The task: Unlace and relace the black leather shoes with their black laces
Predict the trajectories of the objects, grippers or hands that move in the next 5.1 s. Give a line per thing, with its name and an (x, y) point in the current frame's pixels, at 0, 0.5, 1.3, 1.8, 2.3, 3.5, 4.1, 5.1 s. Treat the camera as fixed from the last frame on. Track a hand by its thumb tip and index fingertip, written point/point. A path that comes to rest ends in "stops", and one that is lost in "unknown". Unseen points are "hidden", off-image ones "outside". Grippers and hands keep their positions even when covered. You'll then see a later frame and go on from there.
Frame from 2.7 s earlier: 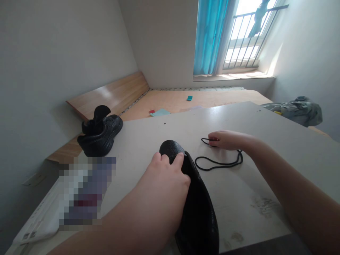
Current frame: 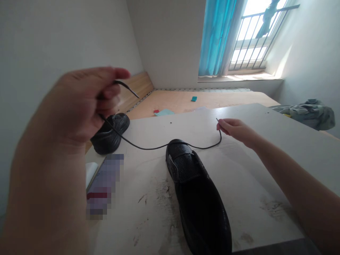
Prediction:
black shoelace: (162, 147) (197, 148) (198, 144) (196, 146) (201, 153) (184, 152) (187, 153) (158, 192)
black leather shoe: (197, 195) (197, 195) (198, 193) (198, 193) (192, 187) (193, 188) (193, 189) (196, 190)
left hand: (118, 78)/(139, 82) (180, 149)/(186, 158) (192, 158)/(195, 158) (194, 155)/(194, 158) (197, 139)/(202, 136) (156, 168)/(159, 175) (163, 161)/(166, 164) (165, 160)/(167, 163)
right hand: (215, 120)/(218, 130) (199, 159)/(204, 164) (197, 157)/(209, 162) (197, 151)/(200, 155) (207, 133)/(213, 150) (197, 139)/(205, 152) (189, 144)/(189, 148) (176, 163)/(171, 166)

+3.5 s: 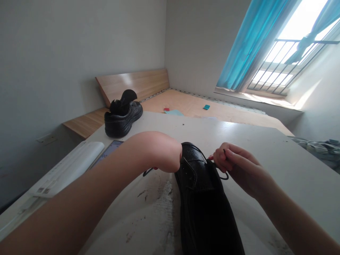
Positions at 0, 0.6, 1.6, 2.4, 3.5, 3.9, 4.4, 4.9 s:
black shoelace: (205, 158) (207, 161) (166, 193) (164, 195) (232, 151) (181, 148) (206, 140) (152, 156)
black leather shoe: (205, 200) (205, 201) (207, 202) (207, 204) stops
left hand: (169, 166)/(169, 175) (178, 161)/(179, 166) (180, 160)/(180, 164) (176, 173)/(173, 181) (241, 140)/(250, 152) (214, 122)/(207, 137) (206, 147)/(210, 151) (181, 162)/(179, 162)
right hand: (223, 149)/(227, 165) (213, 152)/(209, 156) (189, 167)/(182, 169) (191, 168)/(187, 166) (191, 167)/(187, 161) (190, 167)/(188, 166) (190, 168)/(187, 163) (189, 168)/(186, 167)

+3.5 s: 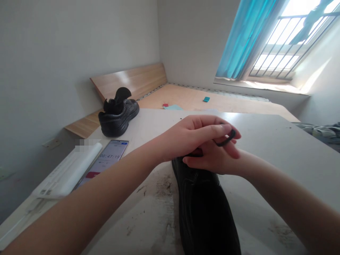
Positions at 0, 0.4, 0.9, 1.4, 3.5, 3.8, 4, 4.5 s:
black shoelace: (223, 142) (171, 143) (198, 133) (145, 153) hidden (255, 164) (230, 165) (224, 163)
left hand: (231, 130)/(242, 142) (203, 113)/(197, 130) (198, 140)/(203, 144) (174, 157)/(173, 157) (191, 135)/(196, 134) (199, 112)/(210, 116) (196, 135)/(195, 135) (196, 137)/(188, 144)

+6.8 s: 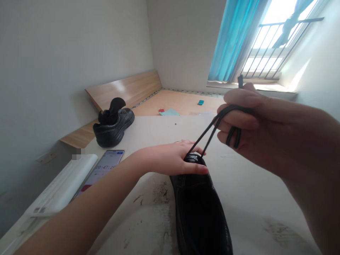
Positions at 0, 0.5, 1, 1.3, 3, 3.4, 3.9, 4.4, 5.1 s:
black shoelace: (215, 125) (214, 114) (201, 119) (191, 122) (195, 156) (201, 160) (199, 162) (200, 162) (204, 160)
black leather shoe: (197, 200) (198, 201) (199, 195) (199, 195) (199, 195) (201, 191) (199, 185) (203, 187) (198, 176)
left hand: (207, 172)/(207, 157) (211, 163)/(205, 151) (207, 121)/(211, 132) (188, 104)/(187, 121) unknown
right hand: (230, 87)/(253, 105) (243, 73)/(264, 83) (220, 89)/(219, 93) (214, 97)/(214, 99) (210, 130)/(210, 139) (213, 165)/(214, 172) (208, 168)/(211, 174) (206, 162)/(201, 163) (208, 130)/(210, 143)

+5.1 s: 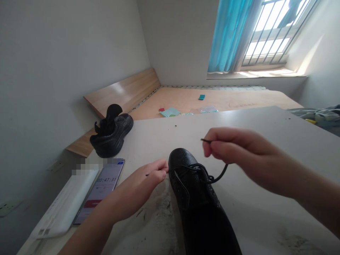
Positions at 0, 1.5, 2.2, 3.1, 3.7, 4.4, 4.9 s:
black shoelace: (207, 177) (166, 173) (173, 175) (176, 171) (183, 178) (198, 193) (189, 167)
black leather shoe: (200, 203) (198, 209) (199, 212) (199, 210) (203, 212) (204, 217) (202, 216)
left hand: (166, 168)/(161, 181) (172, 185)/(152, 191) (171, 178)/(165, 189) (168, 190)/(171, 183) (186, 198)/(188, 163) (197, 200)/(191, 166) (198, 209)/(192, 168)
right hand: (209, 143)/(212, 159) (180, 184)/(183, 184) (180, 181)/(181, 184) (188, 165)/(191, 172) unknown

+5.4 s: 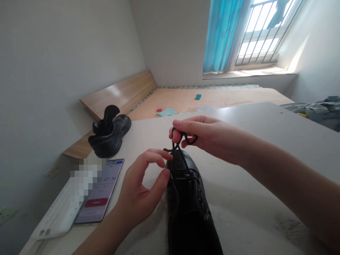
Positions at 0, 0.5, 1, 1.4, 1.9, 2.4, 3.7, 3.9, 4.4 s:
black shoelace: (178, 149) (168, 150) (184, 164) (182, 172) (178, 175) (178, 177) (183, 177) stops
left hand: (165, 167)/(166, 164) (173, 163)/(179, 176) (154, 151)/(158, 167) (117, 138)/(121, 145) (142, 159)/(132, 176) (160, 192)/(142, 202) (173, 191)/(164, 200) (173, 190)/(174, 185) (178, 196)/(174, 201)
right hand: (167, 126)/(174, 142) (163, 126)/(155, 140) (193, 110)/(186, 106) (198, 112)/(186, 108) (207, 185)/(209, 184) (204, 189)/(189, 190) (214, 198)/(193, 194) (209, 200)/(202, 203) (208, 182)/(210, 198)

